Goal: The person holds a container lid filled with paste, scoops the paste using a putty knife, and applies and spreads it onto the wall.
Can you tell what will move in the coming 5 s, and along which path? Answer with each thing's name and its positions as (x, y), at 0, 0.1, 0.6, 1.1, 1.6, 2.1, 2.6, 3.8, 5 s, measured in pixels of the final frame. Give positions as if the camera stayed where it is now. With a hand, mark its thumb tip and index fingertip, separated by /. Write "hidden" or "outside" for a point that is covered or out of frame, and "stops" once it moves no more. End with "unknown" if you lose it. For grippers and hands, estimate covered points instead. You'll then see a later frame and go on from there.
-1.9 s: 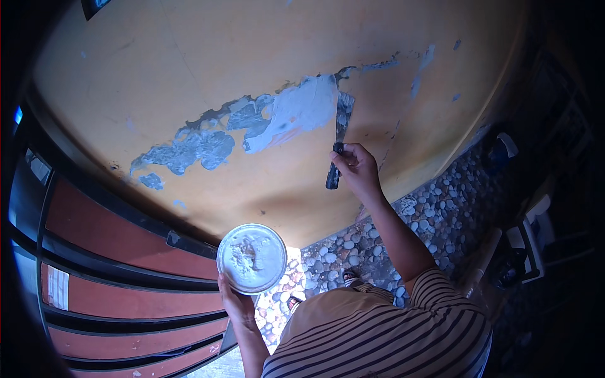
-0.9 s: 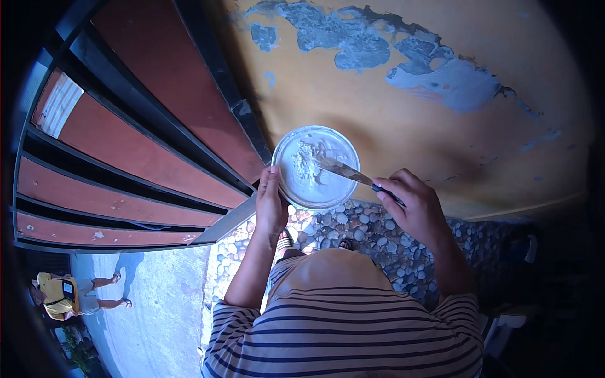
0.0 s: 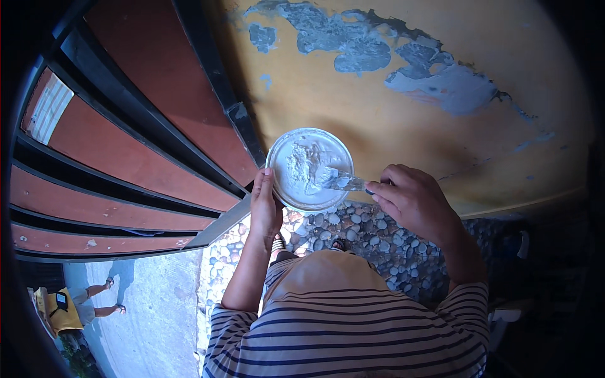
round white lid with paste: (310, 170) (313, 169) (341, 160) (396, 149) (399, 163) (384, 166) (369, 169) (364, 155) (361, 144)
putty knife with black handle: (357, 185) (371, 181) (410, 170) (469, 156) (534, 122) (563, 77) hidden (514, 2) hidden
left hand: (265, 169)/(276, 167) (268, 168)/(279, 166) (291, 157)/(301, 155) (350, 139)/(358, 141) (350, 157)/(359, 154) unknown
right hand: (381, 198)/(373, 185) (392, 194)/(386, 181) (432, 173)/(421, 170) (489, 161)/(476, 163) (545, 147)/(543, 126) unknown

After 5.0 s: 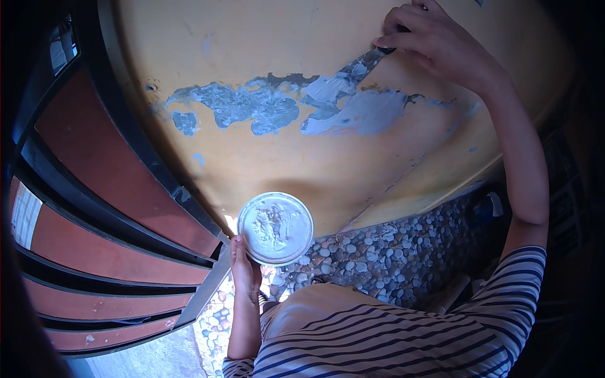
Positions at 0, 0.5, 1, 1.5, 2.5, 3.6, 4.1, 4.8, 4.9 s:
round white lid with paste: (275, 229) (280, 230) (287, 235) (315, 235) (337, 238) (344, 240) (348, 238) (359, 234) (359, 235)
putty knife with black handle: (371, 59) (392, 56) (415, 77) (433, 81) (458, 126) (422, 129) (430, 128) (440, 128) (440, 130)
left hand: (239, 237)/(245, 233) (242, 237)/(248, 235) (248, 243)/(255, 242) (274, 245)/(280, 243) (298, 246)/(304, 243) (305, 250)/(312, 246) (313, 247)/(318, 242) (321, 244)/(326, 238) (322, 245)/(329, 241)
right hand: (403, 50)/(385, 42) (427, 54)/(407, 41) (447, 81)/(434, 70) (461, 88)/(450, 75) (471, 147)/(475, 129) (429, 151)/(439, 136) (435, 146)/(444, 133) (442, 147)/(451, 135) (444, 148)/(453, 136)

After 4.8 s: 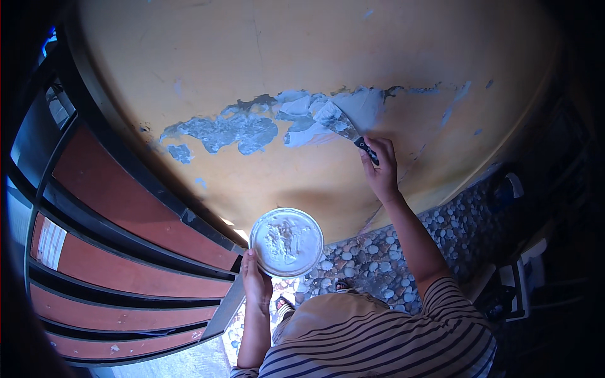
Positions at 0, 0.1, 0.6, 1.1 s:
round white lid with paste: (286, 242) (287, 244) (255, 239) (252, 242)
putty knife with black handle: (352, 133) (353, 134) (295, 218) (278, 232)
left hand: (249, 250)/(257, 246) (251, 251)/(260, 248) (228, 245)/(235, 244) (226, 248)/(232, 243)
right hand: (361, 152)/(365, 137) (363, 152)/(367, 138) (315, 223)/(305, 212) (296, 233)/(287, 225)

